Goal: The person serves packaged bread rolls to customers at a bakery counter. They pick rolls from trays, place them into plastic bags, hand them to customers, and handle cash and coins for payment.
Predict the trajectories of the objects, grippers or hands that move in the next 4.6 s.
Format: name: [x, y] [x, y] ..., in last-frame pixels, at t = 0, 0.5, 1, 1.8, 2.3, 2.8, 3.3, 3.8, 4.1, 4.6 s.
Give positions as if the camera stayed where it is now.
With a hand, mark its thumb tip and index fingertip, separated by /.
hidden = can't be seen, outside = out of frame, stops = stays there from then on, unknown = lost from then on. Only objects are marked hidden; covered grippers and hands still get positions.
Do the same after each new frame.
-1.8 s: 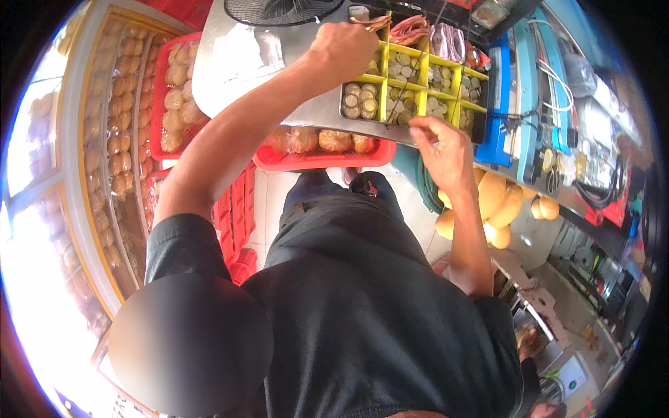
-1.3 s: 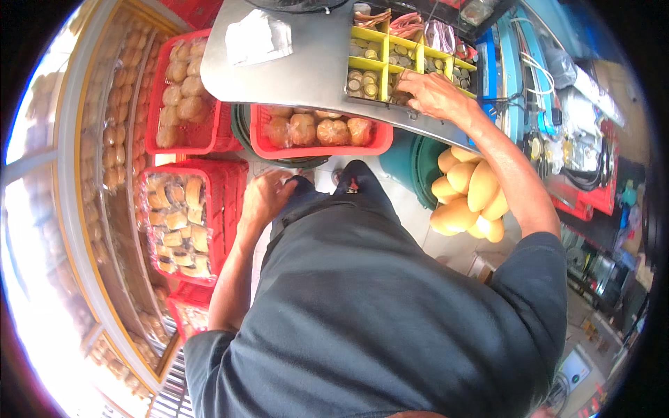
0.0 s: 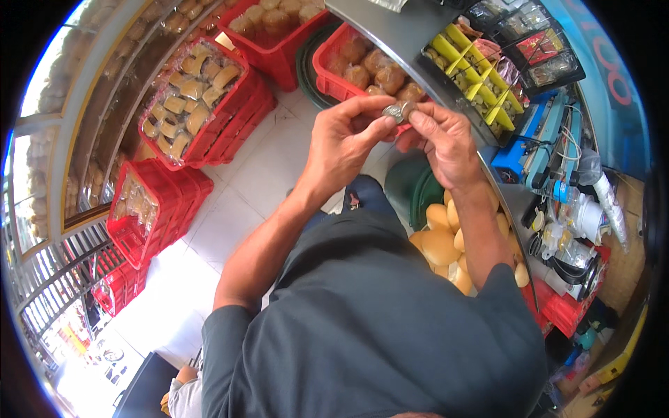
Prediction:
small stack of coins: [398, 111] [395, 101] [389, 99] [295, 138] [141, 275] [110, 304] [115, 336] [108, 340] hidden hidden
left hand: [394, 119]/[392, 100] [395, 101]/[396, 98] [387, 106]/[379, 87] [293, 144]/[266, 122] [150, 278]/[132, 275] [113, 305]/[108, 307] [115, 335]/[113, 337] [108, 340]/[105, 341] [101, 347]/[99, 350] [104, 355]/[103, 355]
right hand: [418, 111]/[402, 112] [440, 93]/[429, 98] [402, 99]/[391, 99] [348, 113]/[343, 98] [135, 269]/[139, 275] [108, 302]/[114, 305] [113, 335]/[117, 334] [106, 338]/[108, 338] [100, 348]/[101, 347] [65, 329]/[65, 329]

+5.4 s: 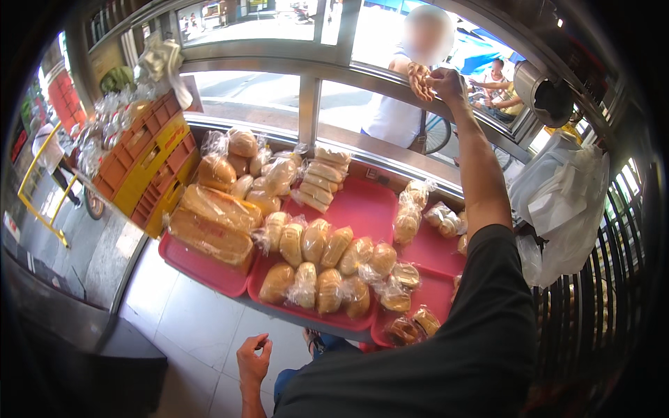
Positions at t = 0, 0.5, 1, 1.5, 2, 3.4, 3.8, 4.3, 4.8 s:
left hand: [269, 344]/[265, 337] [268, 252]/[269, 245] [307, 99]/[307, 83] [328, 66]/[327, 46] [326, 64]/[325, 45] [318, 71]/[324, 44] [314, 70]/[321, 44] [315, 66]/[314, 43] [312, 64]/[315, 44]
right hand: [423, 79]/[427, 76] [444, 82]/[450, 80] [401, 194]/[403, 191] [432, 90]/[441, 91] [432, 88]/[438, 91] [430, 87]/[437, 91] [427, 87]/[435, 89] [415, 84]/[424, 89] [418, 84]/[426, 88]

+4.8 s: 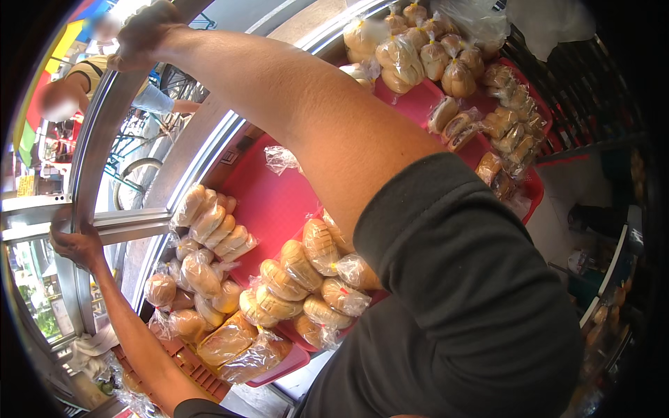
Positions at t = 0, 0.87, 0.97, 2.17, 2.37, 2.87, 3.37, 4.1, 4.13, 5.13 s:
right hand: [113, 70]/[131, 47] [112, 69]/[133, 52] [112, 70]/[133, 53] [118, 57]/[134, 37] [122, 49]/[137, 30] [123, 49]/[138, 30] [123, 49]/[137, 29] [124, 51]/[140, 31] [125, 51]/[140, 31] [191, 104]/[180, 66]

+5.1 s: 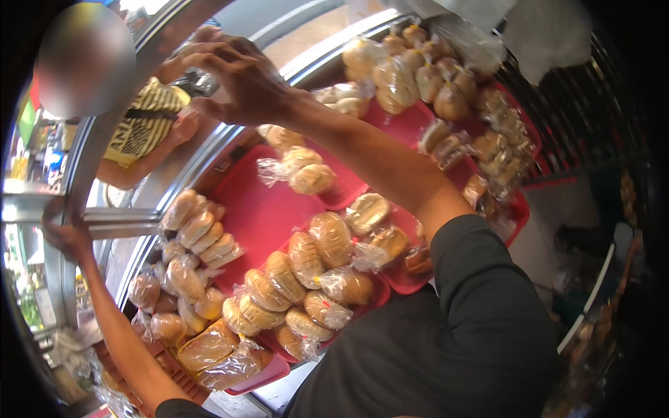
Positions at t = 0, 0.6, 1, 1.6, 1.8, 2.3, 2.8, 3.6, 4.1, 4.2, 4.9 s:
clear pack of small bread rolls: [500, 146] [500, 146] [500, 146] [501, 141] [509, 150] [411, 246] [418, 329] [265, 330] [275, 331] [266, 337] [248, 346]
clear pack of small bread rolls: hidden hidden hidden [515, 180] [515, 180] [515, 180] [515, 189] [364, 244] [282, 330] [266, 341] [256, 342]
left hand: [71, 207]/[49, 206] [70, 210]/[49, 213] [66, 199]/[54, 204] [70, 197]/[50, 202] [67, 200]/[49, 197] [366, 230]/[382, 204] [381, 311]/[407, 299] [258, 328]/[263, 307] [256, 315]/[235, 311] [257, 325]/[236, 320] outside
right hand: [194, 106]/[189, 65] [433, 83]/[448, 66] [492, 145]/[520, 154] [478, 149]/[507, 141] [490, 146]/[511, 139] [412, 251]/[416, 199] [518, 171]/[516, 167] [367, 241]/[356, 197] [291, 327]/[277, 306] [286, 345]/[265, 333] [241, 335]/[233, 327]

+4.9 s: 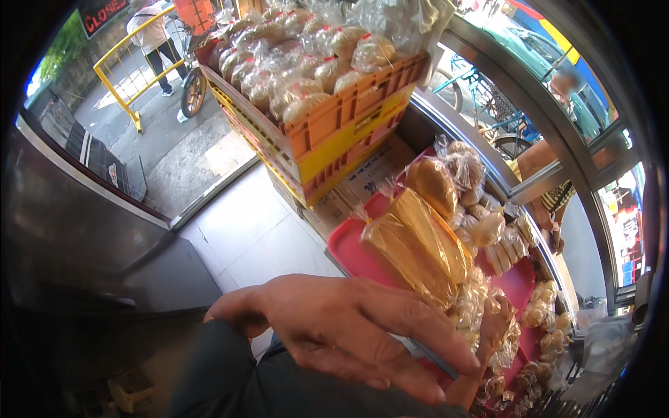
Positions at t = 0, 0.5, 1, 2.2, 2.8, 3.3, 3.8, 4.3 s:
left hand: [378, 412]/[425, 408] [305, 50]/[302, 40] outside outside [320, 4]/[328, 8] [317, 9]/[323, 14] [322, 12]/[325, 16] [334, 0]/outside
right hand: [490, 304]/[498, 298] [417, 179]/[424, 171] [386, 83]/[395, 79] [350, 71]/[368, 66] [351, 71]/[369, 69] [351, 73]/[369, 68] [355, 74]/[371, 70] [367, 87]/[381, 81]

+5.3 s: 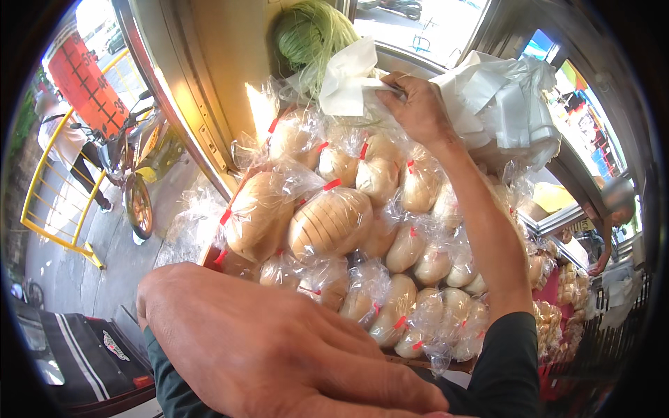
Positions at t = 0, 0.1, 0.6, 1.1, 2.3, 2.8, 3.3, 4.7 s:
small white plastic bag: [348, 78] [357, 86] [347, 80] [388, 105] [392, 108] stops
left hand: [383, 369]/[442, 358] [378, 213]/[386, 183] [332, 69]/[319, 68] [373, 81]/[365, 76] unknown
right hand: [383, 93]/[387, 84] [388, 99]/[392, 91] outside unknown

